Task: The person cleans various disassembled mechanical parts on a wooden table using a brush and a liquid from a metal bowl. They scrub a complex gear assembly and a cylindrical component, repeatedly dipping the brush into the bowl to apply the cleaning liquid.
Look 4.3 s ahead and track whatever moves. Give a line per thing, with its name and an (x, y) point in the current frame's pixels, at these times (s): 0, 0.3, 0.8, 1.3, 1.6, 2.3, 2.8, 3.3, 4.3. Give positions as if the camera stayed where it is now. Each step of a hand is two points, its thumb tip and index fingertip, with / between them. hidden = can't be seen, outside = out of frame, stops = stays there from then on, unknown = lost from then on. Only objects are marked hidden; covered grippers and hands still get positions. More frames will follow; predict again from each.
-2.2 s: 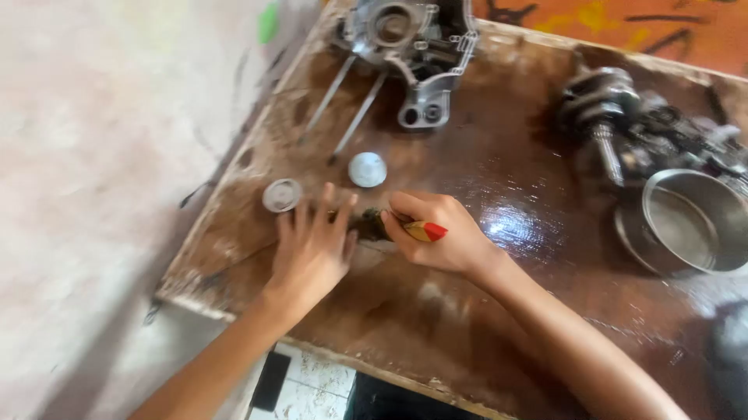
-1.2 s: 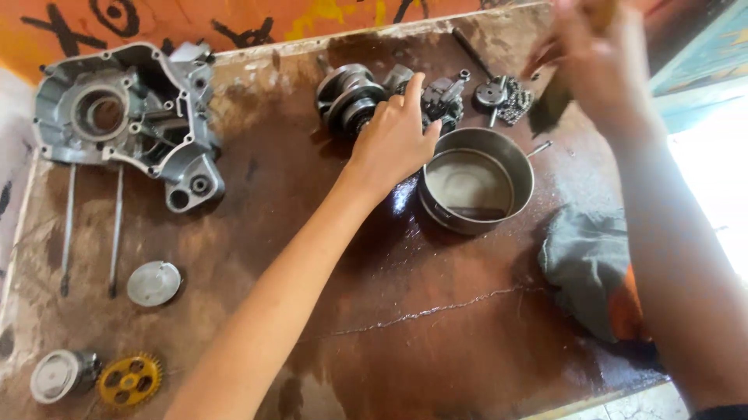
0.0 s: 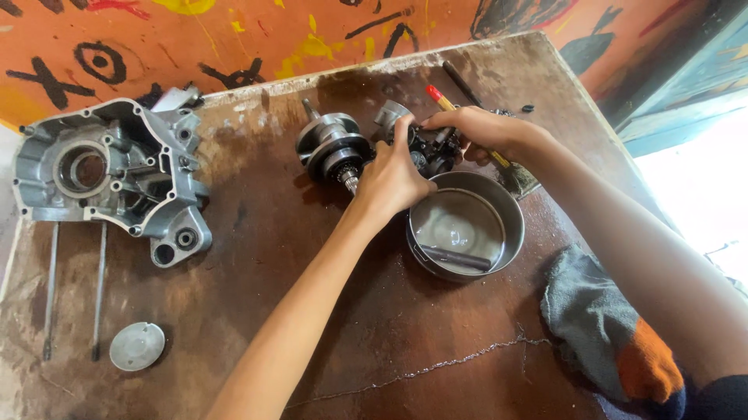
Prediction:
yellow paintbrush with red tip: (485, 145) (488, 145) (490, 116) (357, 303) (344, 321) (449, 260) (500, 200) (461, 195) (353, 240)
grey metal carburetor assembly: (423, 140) (428, 137) (408, 98) (269, 282) (266, 303) (266, 296) (265, 289) (262, 291) (264, 297)
left hand: (433, 190)/(406, 112) (449, 166)/(413, 118) (433, 148)/(365, 59) (281, 334)/(224, 246) (283, 349)/(226, 263) (278, 333)/(222, 255) (294, 323)/(227, 261) (294, 322)/(229, 259) (298, 335)/(240, 259)
right hand: (428, 123)/(443, 154) (434, 124)/(449, 153) (429, 79)/(433, 121) (285, 271)/(299, 259) (279, 286)/(291, 286) (448, 220)/(450, 243) (482, 175)/(509, 189) (444, 167)/(462, 192) (331, 227)/(357, 241)

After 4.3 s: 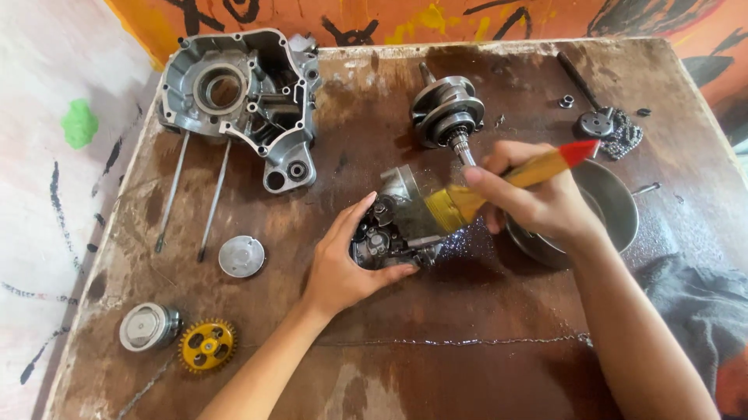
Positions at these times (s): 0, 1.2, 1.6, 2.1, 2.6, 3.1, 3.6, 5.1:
yellow paintbrush with red tip: (491, 192) (470, 183) (475, 176) (468, 184) (467, 187) (465, 191) (467, 191) (488, 191)
grey metal carburetor assembly: (394, 230) (407, 244) (406, 244) stops
left hand: (412, 272)/(373, 193) (416, 292)/(386, 206) (415, 294)/(387, 206) (414, 292)/(384, 204) (413, 294)/(383, 205) stops
right hand: (472, 177)/(492, 194) (449, 172)/(466, 185) (460, 159)/(465, 177) (448, 170)/(462, 189) (449, 173)/(464, 193) (449, 178)/(463, 195) (448, 181)/(460, 193) (465, 174)/(479, 198)

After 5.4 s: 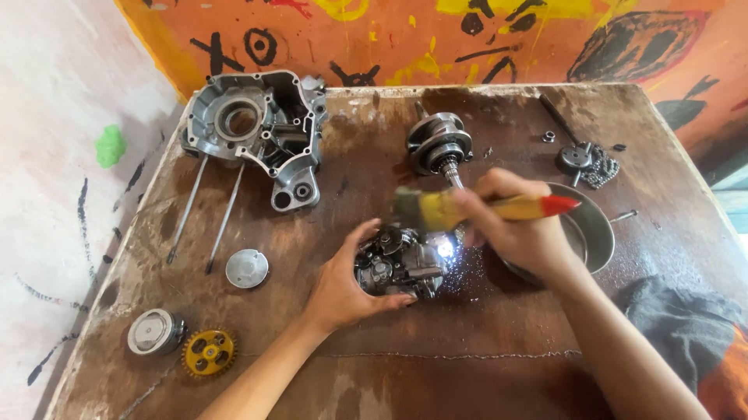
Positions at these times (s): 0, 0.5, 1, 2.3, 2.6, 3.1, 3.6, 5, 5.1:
yellow paintbrush with red tip: (477, 209) (467, 233) (470, 239) (475, 223) (471, 237) (463, 224) (460, 203) (449, 178) (440, 199)
right hand: (458, 198)/(469, 213) (438, 222)/(460, 238) (443, 235)/(470, 244) (469, 235)/(471, 221) (467, 248)/(472, 240) (450, 229)/(453, 231) (468, 186)/(454, 207) (433, 165)/(450, 182) (424, 188)/(444, 197)

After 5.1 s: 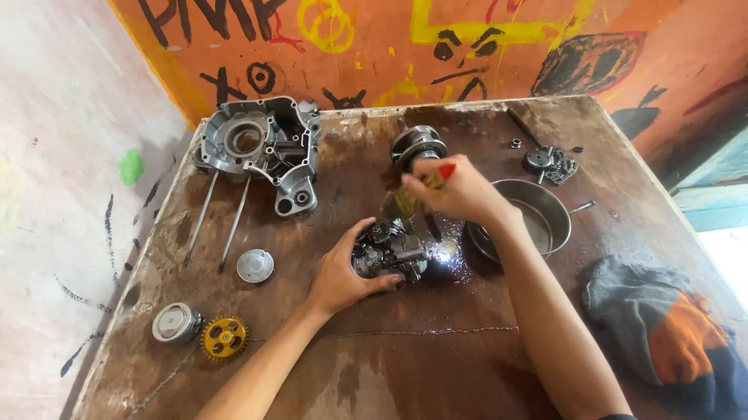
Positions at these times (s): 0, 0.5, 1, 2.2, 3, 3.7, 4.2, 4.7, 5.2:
yellow paintbrush with red tip: (421, 190) (429, 183) (433, 188) (425, 196) (423, 191) (428, 199) (435, 207) stops
right hand: (407, 181)/(424, 188) (420, 170)/(427, 185) (422, 170)/(428, 187) (415, 180)/(425, 198) (416, 176)/(424, 190) (415, 182)/(427, 198) (427, 189)/(438, 206) stops

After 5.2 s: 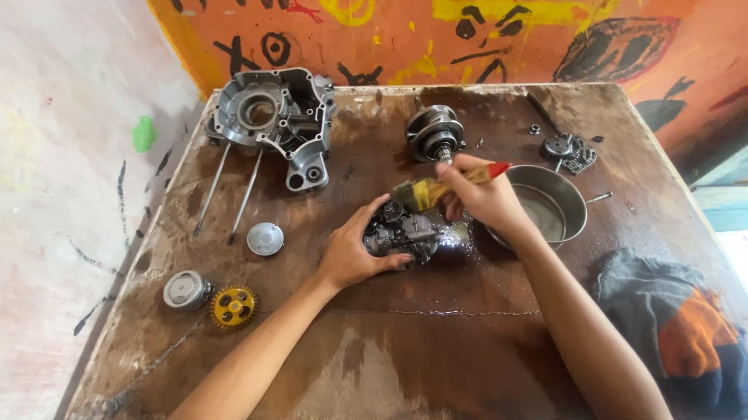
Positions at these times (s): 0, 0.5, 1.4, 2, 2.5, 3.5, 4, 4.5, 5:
yellow paintbrush with red tip: (448, 186) (446, 189) (473, 180) (543, 173) (455, 196) (470, 188) (465, 196) stops
right hand: (441, 170)/(450, 189) (435, 176)/(442, 192) (456, 169)/(476, 184) (535, 159)/(547, 166) (437, 180)/(455, 194) (460, 167)/(469, 189) (453, 179)/(465, 201) (454, 176)/(466, 199) (445, 184)/(461, 204)

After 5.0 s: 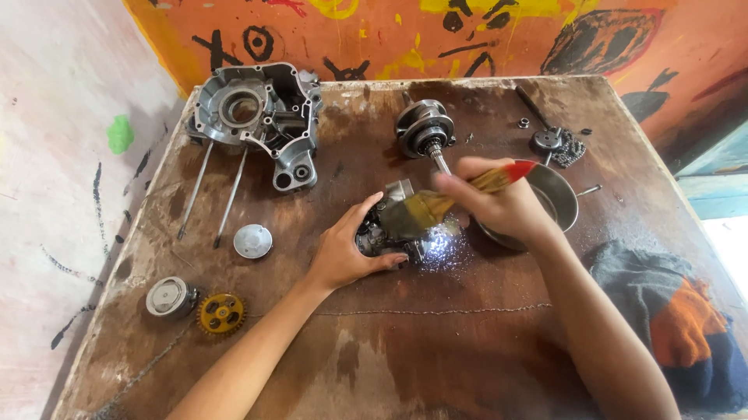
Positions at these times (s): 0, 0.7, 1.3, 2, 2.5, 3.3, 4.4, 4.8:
yellow paintbrush with red tip: (456, 195) (464, 186) (447, 193) (478, 176) (462, 177) (465, 186) (457, 193) (448, 201)
grey metal carburetor assembly: (392, 228) (394, 228) (395, 228) (391, 229) (374, 215) (379, 213) (381, 205) (385, 204)
left hand: (405, 265)/(382, 193) (406, 265)/(381, 194) (406, 265)/(388, 194) (392, 264)/(390, 216) (360, 214)/(359, 191) (364, 210)/(353, 181) (359, 199)/(356, 169) (357, 191)/(360, 169)
right hand: (441, 181)/(457, 202) (444, 172)/(462, 190) (428, 186)/(449, 198) (466, 151)/(476, 177) (448, 161)/(451, 179) (454, 168)/(461, 189) (440, 183)/(452, 196) (426, 194)/(449, 204)

